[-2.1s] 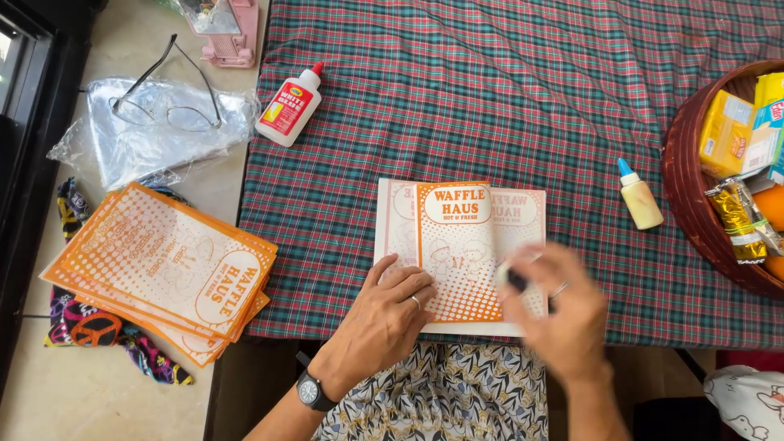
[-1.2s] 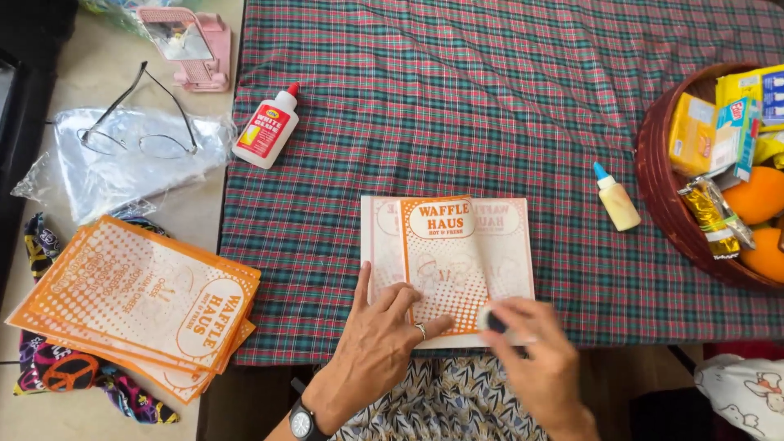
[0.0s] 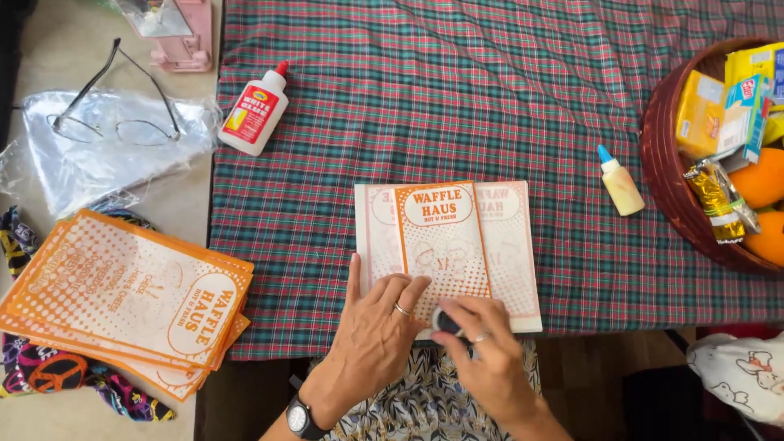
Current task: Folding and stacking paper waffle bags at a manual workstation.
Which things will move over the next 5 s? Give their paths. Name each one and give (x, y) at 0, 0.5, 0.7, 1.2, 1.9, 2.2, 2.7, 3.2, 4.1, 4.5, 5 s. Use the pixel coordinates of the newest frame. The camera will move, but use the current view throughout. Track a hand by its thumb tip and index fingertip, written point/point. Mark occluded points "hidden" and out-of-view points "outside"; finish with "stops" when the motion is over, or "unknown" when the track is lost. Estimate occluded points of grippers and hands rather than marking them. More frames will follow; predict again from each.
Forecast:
small round white jar with dark center: (447, 320) (483, 264) (481, 175) (531, 253) (524, 278) (516, 280) (512, 290) hidden hidden hidden hidden
bunch of folded orange waffle bags: (442, 249) (450, 256) (448, 259) (451, 255) (456, 270) (447, 284) (463, 374) (448, 324) (214, 305) (393, 329) (293, 315)
left hand: (421, 315)/(426, 279) (415, 317)/(447, 316) (412, 318)/(444, 312) (421, 317)/(424, 286) (435, 337)/(433, 329) (417, 343)/(426, 333) (375, 420)/(380, 392) (372, 307)/(384, 299) (119, 322)/(126, 319) (315, 302)/(319, 305) (217, 299)/(210, 319)
right hand: (432, 333)/(442, 301) (472, 275)/(478, 252) (468, 179)/(478, 161) (518, 262)/(534, 234) (516, 288)/(532, 263) (518, 289)/(526, 257) (524, 321)/(515, 307) (567, 263)/(517, 261) (513, 261)/(508, 249) (465, 292)/(475, 251) (525, 256)/(541, 232)

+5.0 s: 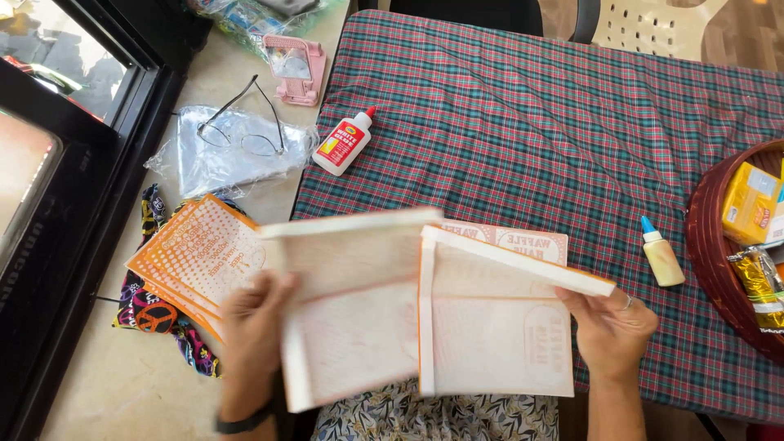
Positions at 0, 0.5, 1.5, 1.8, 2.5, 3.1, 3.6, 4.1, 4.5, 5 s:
bunch of folded orange waffle bags: (349, 306) (405, 332) (369, 325) (440, 337) (328, 318) (436, 335) (302, 298) (414, 341) (429, 340) (311, 326)
left hand: (293, 279)/(285, 294) (341, 295)/(342, 302) (303, 293)/(301, 303) (372, 297)/(383, 288) (253, 297)/(253, 312) (371, 297)/(381, 292) (233, 288)/(227, 306) (345, 305)/(351, 307) (355, 301)/(362, 300) (232, 307)/(238, 308)
right hand: (563, 295)/(580, 275) (509, 318)/(502, 284) (514, 310)/(498, 296) (509, 308)/(519, 301) (516, 307)/(498, 298) (503, 312)/(516, 302) (565, 308)/(556, 302) (489, 328)/(502, 291) (515, 313)/(528, 278) (523, 313)/(508, 306)

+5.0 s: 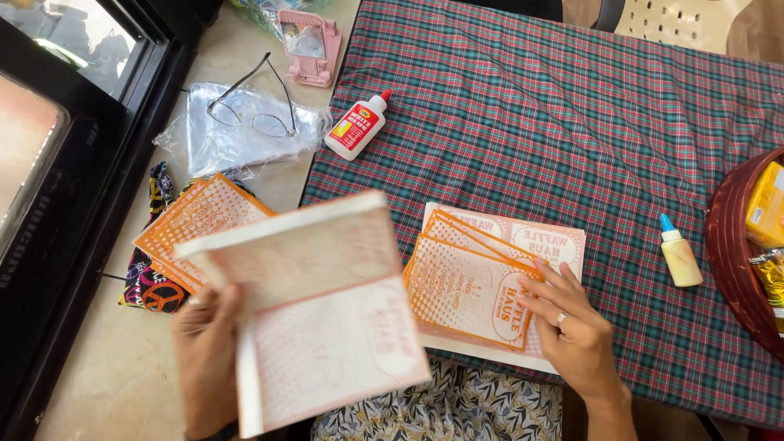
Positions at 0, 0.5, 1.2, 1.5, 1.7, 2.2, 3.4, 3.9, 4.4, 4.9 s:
bunch of folded orange waffle bags: (316, 311) (440, 332) (303, 291) (302, 287) (305, 289) (286, 292) (374, 309) (436, 322) (259, 286) (496, 278)
left hand: (238, 289)/(244, 290) (368, 290)/(378, 279) (225, 278)/(231, 266) (221, 276)/(226, 265) (227, 276)/(232, 271) (209, 287)/(214, 276) (302, 280)/(305, 280) (360, 281)/(370, 277) (177, 280)/(184, 270) (438, 225)/(458, 210)
right hand: (532, 306)/(518, 299) (515, 307)/(531, 280) (499, 292)/(491, 267) (400, 280)/(427, 219) (400, 282)/(426, 221) (406, 305)/(417, 246) (483, 277)/(473, 238) (518, 305)/(534, 262) (550, 297)/(544, 292) (578, 279)/(585, 263)

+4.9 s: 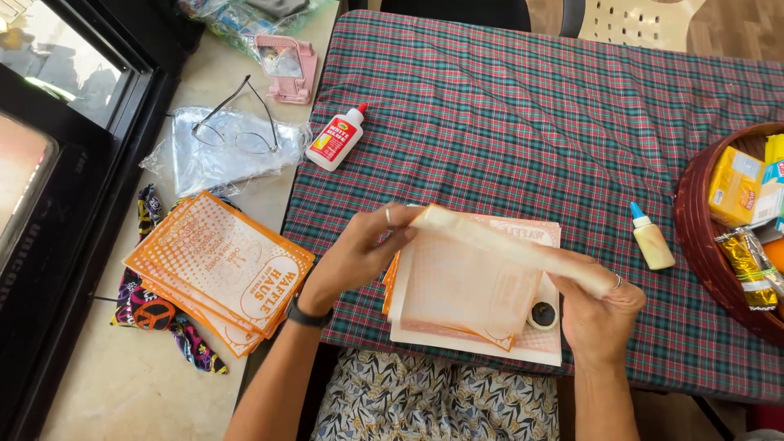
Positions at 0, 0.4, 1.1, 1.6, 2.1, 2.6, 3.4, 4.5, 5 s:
bunch of folded orange waffle bags: (472, 276) (460, 276) (464, 275) (462, 275) (458, 273) (438, 308) (485, 273) (508, 321) (475, 364)
left hand: (412, 229)/(430, 214) (400, 231)/(444, 231) (434, 271)/(440, 226) (444, 278)/(438, 226) (397, 262)/(378, 202) (449, 343)/(465, 366) (458, 310)/(440, 273) (477, 330)/(463, 300) (449, 324)/(439, 313)
right hand: (549, 271)/(555, 256) (538, 284)/(519, 272) (446, 308)/(470, 252) (440, 309)/(467, 251) (441, 312)/(479, 246) (436, 286)/(448, 260) (474, 310)/(487, 264) (543, 321)/(557, 311) (540, 293)/(542, 290)

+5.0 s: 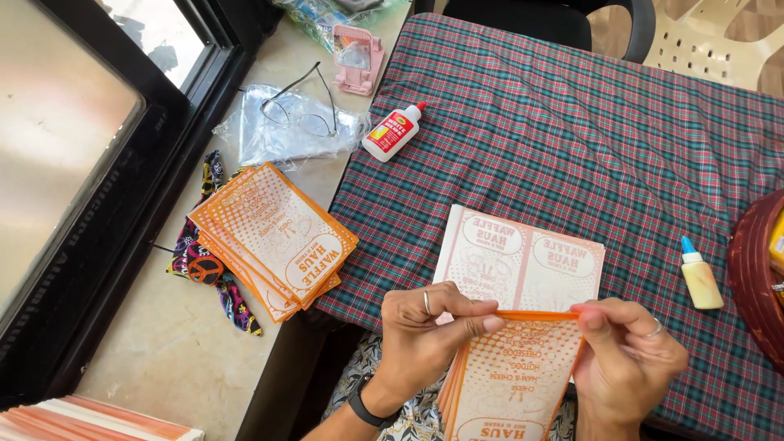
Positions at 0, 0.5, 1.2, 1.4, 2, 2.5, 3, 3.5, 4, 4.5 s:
small round white jar with dark center: (584, 338) (584, 338) (584, 338) (584, 338) (651, 332) (663, 322) stops
bunch of folded orange waffle bags: (514, 367) (286, 230) (284, 233) (282, 238) (288, 225) stops
left hand: (500, 321)/(491, 309) (226, 191)/(182, 183) (320, 225)/(301, 180) (321, 226)/(301, 186) (318, 204)/(293, 166) (443, 350)/(450, 293) (453, 349)/(446, 314) (480, 355)/(480, 295) (463, 359)/(451, 280) (454, 347)/(452, 316)
right hand: (589, 310)/(590, 307) (494, 314)/(490, 272) (559, 311)/(549, 295) (596, 316)/(588, 302) (633, 334)/(652, 321) (568, 392)/(591, 371) (568, 386)/(587, 377) (505, 250)/(529, 213) (560, 306)/(599, 260) (566, 390)/(578, 368)

